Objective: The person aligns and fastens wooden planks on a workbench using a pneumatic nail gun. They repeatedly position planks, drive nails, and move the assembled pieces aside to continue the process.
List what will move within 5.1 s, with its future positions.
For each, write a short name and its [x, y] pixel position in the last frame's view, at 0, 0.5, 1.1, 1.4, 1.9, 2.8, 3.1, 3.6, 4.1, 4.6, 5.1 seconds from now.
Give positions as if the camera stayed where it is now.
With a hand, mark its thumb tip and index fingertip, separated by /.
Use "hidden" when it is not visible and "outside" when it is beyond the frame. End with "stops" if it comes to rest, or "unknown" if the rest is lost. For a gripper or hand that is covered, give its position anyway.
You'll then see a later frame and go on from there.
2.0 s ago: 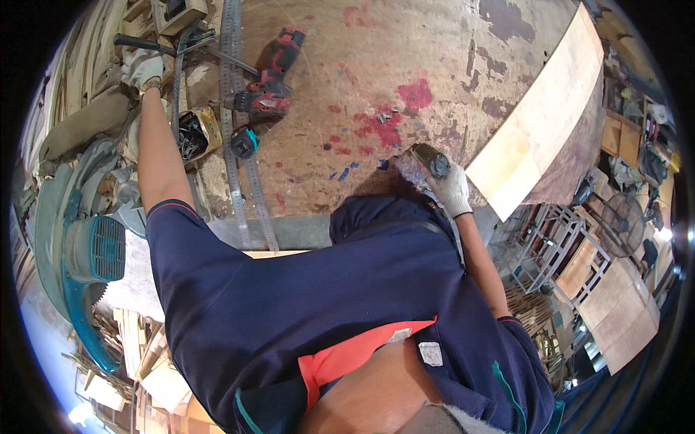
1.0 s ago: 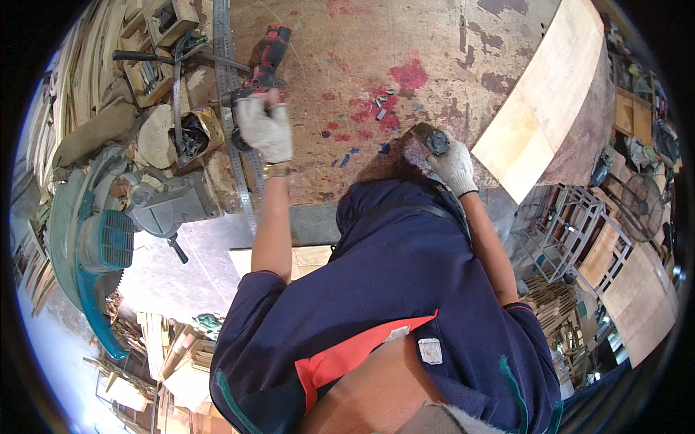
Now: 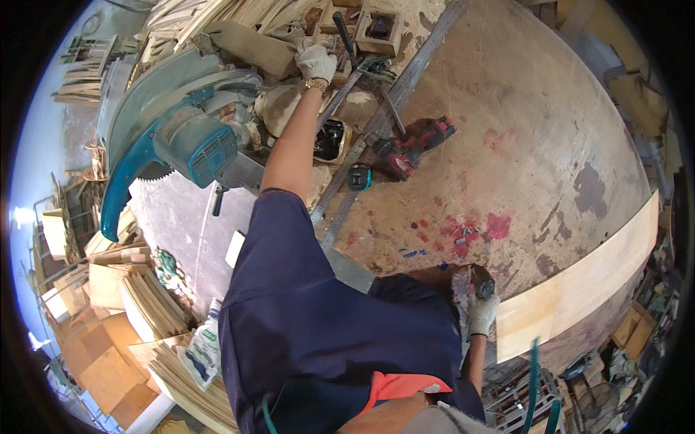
yellow and black pneumatic nail gun: [481, 284] [484, 283] [485, 284] [485, 283] [485, 284] [478, 269] [477, 277] [416, 267] [459, 297] [459, 284] [460, 287]
short strip of metal nails: [459, 239] [459, 239] [459, 239] [459, 239] [459, 239] [459, 239] [459, 239] [459, 239] [463, 249] [468, 260] hidden
left hand: [332, 53]/[327, 47] [343, 53]/[336, 42] [346, 53]/[340, 42] [346, 53]/[341, 40] [344, 50]/[339, 41] [441, 231]/[438, 222] [436, 286]/[437, 274] [406, 289]/[412, 291] [474, 315]/[474, 319] [479, 316]/[482, 319] [482, 319]/[485, 322]
right hand: [470, 287]/[483, 287] [472, 285]/[483, 287] [473, 286]/[486, 286] [473, 286]/[486, 285] [475, 286]/[487, 286] [469, 279]/[485, 265] [463, 287]/[471, 271] [462, 241]/[467, 235] [480, 212]/[485, 206] [467, 263]/[470, 257] [473, 244]/[476, 235]

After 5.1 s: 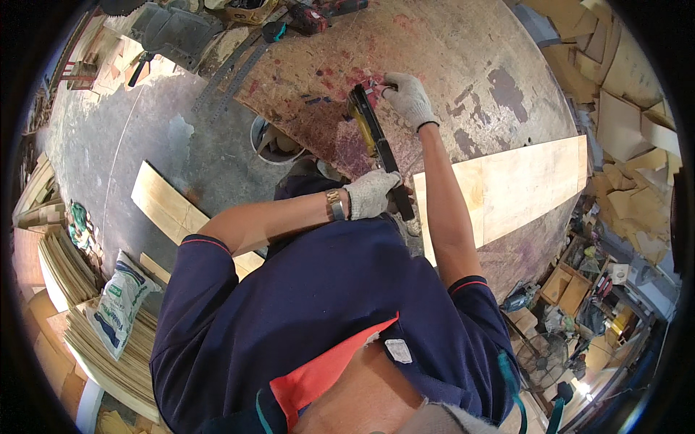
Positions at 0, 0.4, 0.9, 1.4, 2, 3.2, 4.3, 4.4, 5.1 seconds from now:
left hand: [401, 173]/[405, 178] [402, 166]/[406, 170] [402, 171]/[404, 174] [398, 179]/[401, 181] [401, 181]/[405, 188] [403, 169]/[411, 176] [412, 187]/[416, 184] [414, 189]/[417, 182] [415, 177]/[415, 180]
right hand: [381, 91]/[385, 87] [372, 97]/[372, 90] [393, 101]/[394, 96] [374, 113]/[380, 112] [367, 111]/[379, 117] [370, 105]/[375, 100] [369, 112]/[380, 110] [369, 114]/[380, 111] [385, 101]/[394, 99]

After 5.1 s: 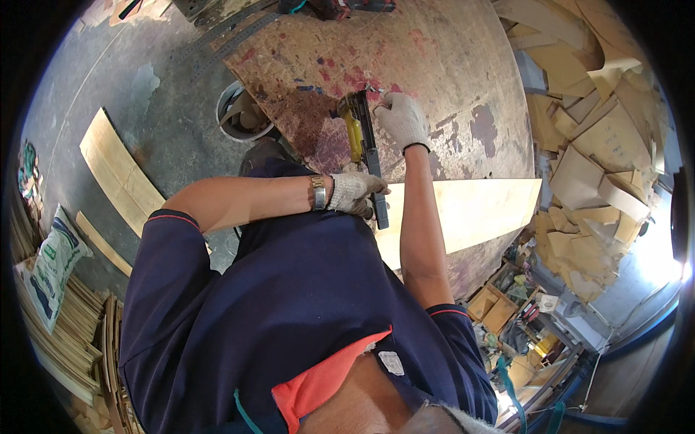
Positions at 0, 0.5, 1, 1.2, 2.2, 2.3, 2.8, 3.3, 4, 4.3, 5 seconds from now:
yellow and black pneumatic nail gun: [361, 137] [362, 127] [361, 127] [362, 130] [362, 129] [361, 129] [360, 130] [358, 132] [358, 132] [360, 132] [369, 118]
left hand: [388, 189]/[386, 192] [385, 184]/[387, 188] [384, 188]/[384, 190] [380, 185]/[382, 183] [384, 188]/[383, 195] [384, 188]/[382, 194] [381, 184]/[383, 190] [380, 185]/[384, 189] [380, 186]/[385, 192] [381, 184]/[384, 191] [392, 150]/[392, 159]
right hand: [379, 109]/[386, 109] [367, 92]/[374, 88] [374, 94]/[378, 97] [373, 116]/[376, 114] [371, 91]/[378, 89] [369, 90]/[376, 88] [384, 114]/[387, 112] [363, 129]/[370, 127] [365, 131]/[374, 130] [378, 127]/[380, 117] [372, 88]/[382, 80]

